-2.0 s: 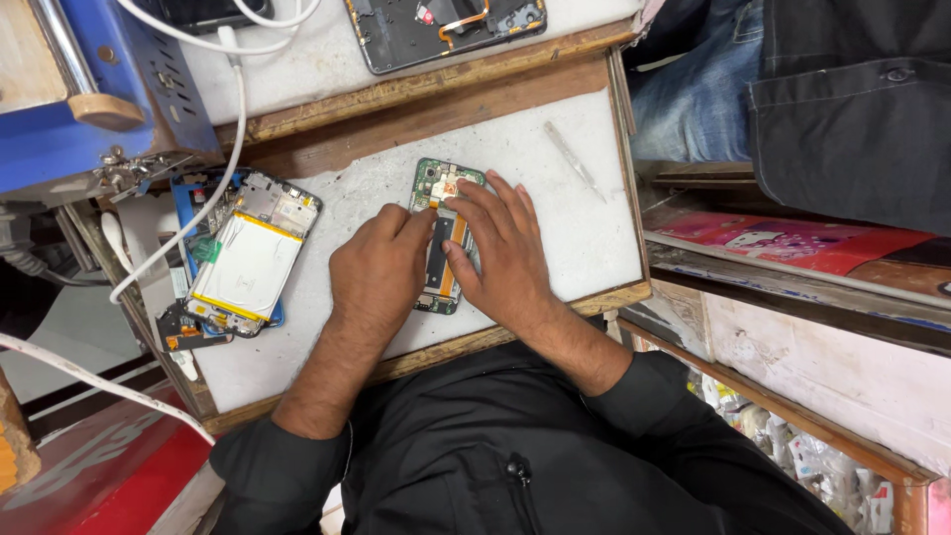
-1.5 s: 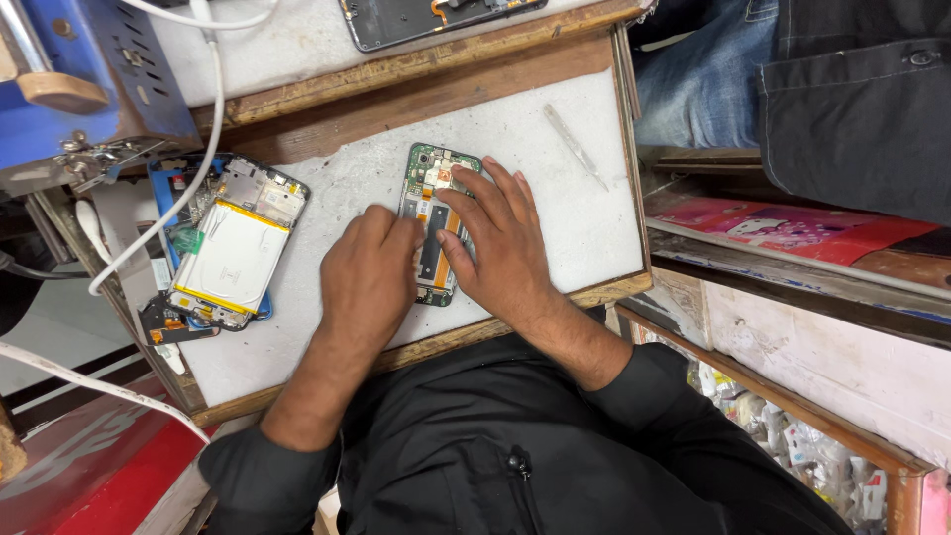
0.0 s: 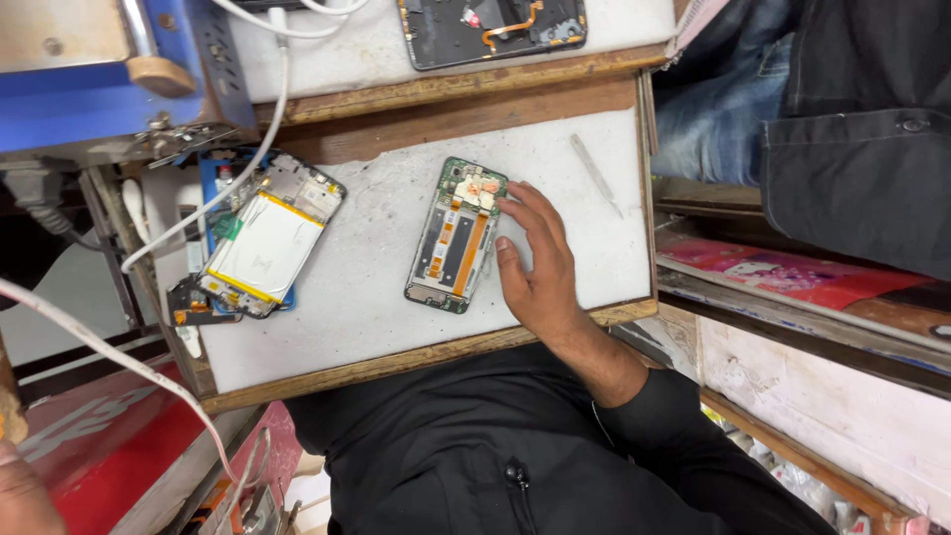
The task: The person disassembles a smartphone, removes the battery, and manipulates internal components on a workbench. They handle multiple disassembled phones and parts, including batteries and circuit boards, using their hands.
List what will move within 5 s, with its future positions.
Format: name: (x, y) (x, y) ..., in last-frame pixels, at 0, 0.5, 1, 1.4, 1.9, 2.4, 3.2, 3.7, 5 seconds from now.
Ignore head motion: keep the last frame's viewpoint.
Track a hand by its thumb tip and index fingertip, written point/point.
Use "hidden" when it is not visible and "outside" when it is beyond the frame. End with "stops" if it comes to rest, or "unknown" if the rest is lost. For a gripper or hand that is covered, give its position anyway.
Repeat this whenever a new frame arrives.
phone chassis with green circuit board: (455, 235) (455, 235) (455, 235) (455, 235) (455, 235) (449, 242) (458, 240) (443, 243) (490, 282)
left hand: (132, 470)/(129, 461) outside outside (153, 424)/(128, 430) (95, 435)/(71, 444) (399, 326)/(376, 293) (435, 233)/(448, 206) (415, 299)/(426, 273) (457, 343)/(470, 253)
right hand: (506, 242)/(502, 203) (494, 244)/(490, 203) (490, 251)/(486, 209) (496, 249)/(485, 220) (463, 217)/(454, 202) (456, 198)/(457, 194) (465, 298)/(479, 212) (457, 318)/(466, 222) (488, 289)/(532, 185)

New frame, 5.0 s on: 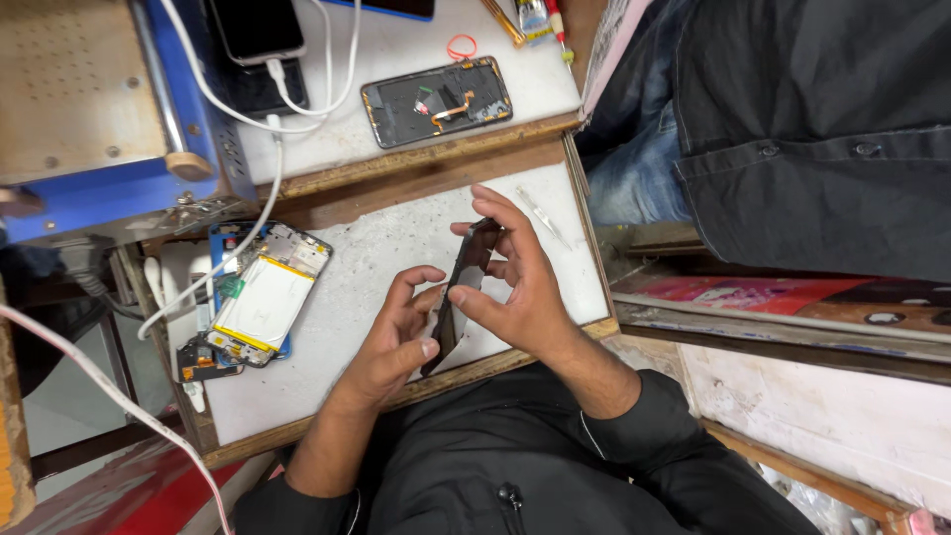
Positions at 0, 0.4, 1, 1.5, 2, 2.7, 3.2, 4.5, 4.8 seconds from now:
phone chassis with green circuit board: (458, 294) (438, 253) (428, 254) (424, 246) (415, 247) (431, 255) (425, 285) (429, 279) (420, 267)
phone display panel with orange flex cable: (471, 282) (448, 267) (439, 267) (432, 257) (425, 257) (438, 264) (432, 290) (435, 285) (441, 288)
left hand: (434, 350)/(440, 276) (297, 291)/(274, 263) (194, 265)/(185, 266) (398, 273)/(389, 265) (393, 273)/(384, 265) (402, 279)/(400, 269) (412, 303)/(401, 296) (428, 307)/(417, 302) (422, 319)/(415, 308)
right hand: (455, 297)/(479, 208) (416, 271)/(435, 232) (408, 271)/(424, 251) (395, 274)/(415, 251) (393, 275)/(413, 253) (403, 276)/(429, 258) (424, 295)/(445, 275) (436, 292)/(450, 275) (442, 298)/(430, 263)

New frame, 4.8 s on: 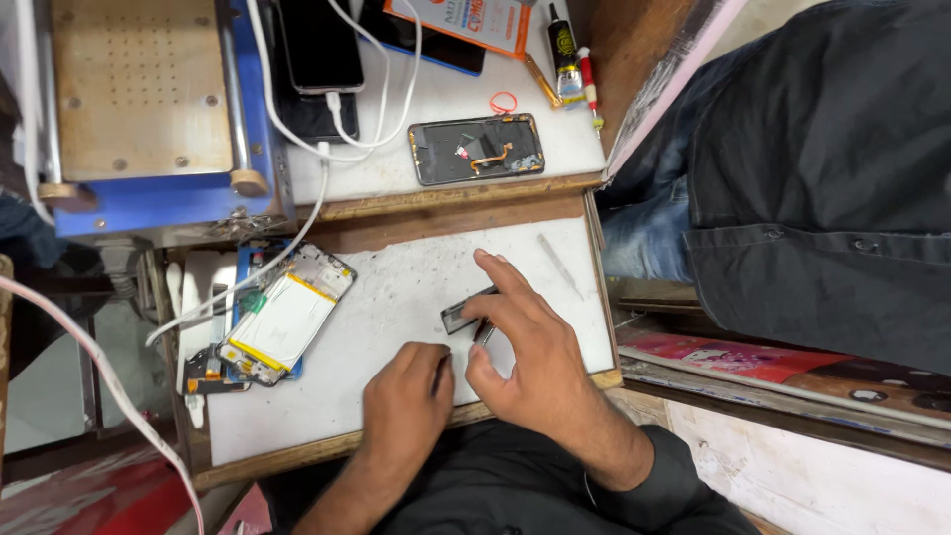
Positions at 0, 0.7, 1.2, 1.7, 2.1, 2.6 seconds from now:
phone chassis with green circuit board: (467, 311) (480, 304) (470, 292) (457, 295) (420, 339) (373, 376)
phone display panel with orange flex cable: (484, 333) (512, 329) (520, 295) (506, 284) (484, 283) (553, 222)
left hand: (449, 359)/(444, 347) (233, 264)/(216, 264) (469, 316)/(465, 275) (458, 318)/(449, 275) (402, 352)/(399, 330) (367, 378)/(362, 362)
right hand: (483, 343)/(477, 308) (530, 340)/(495, 292) (554, 283)/(546, 243) (487, 323)/(503, 292) (507, 322)/(504, 292) (558, 281)/(569, 239)

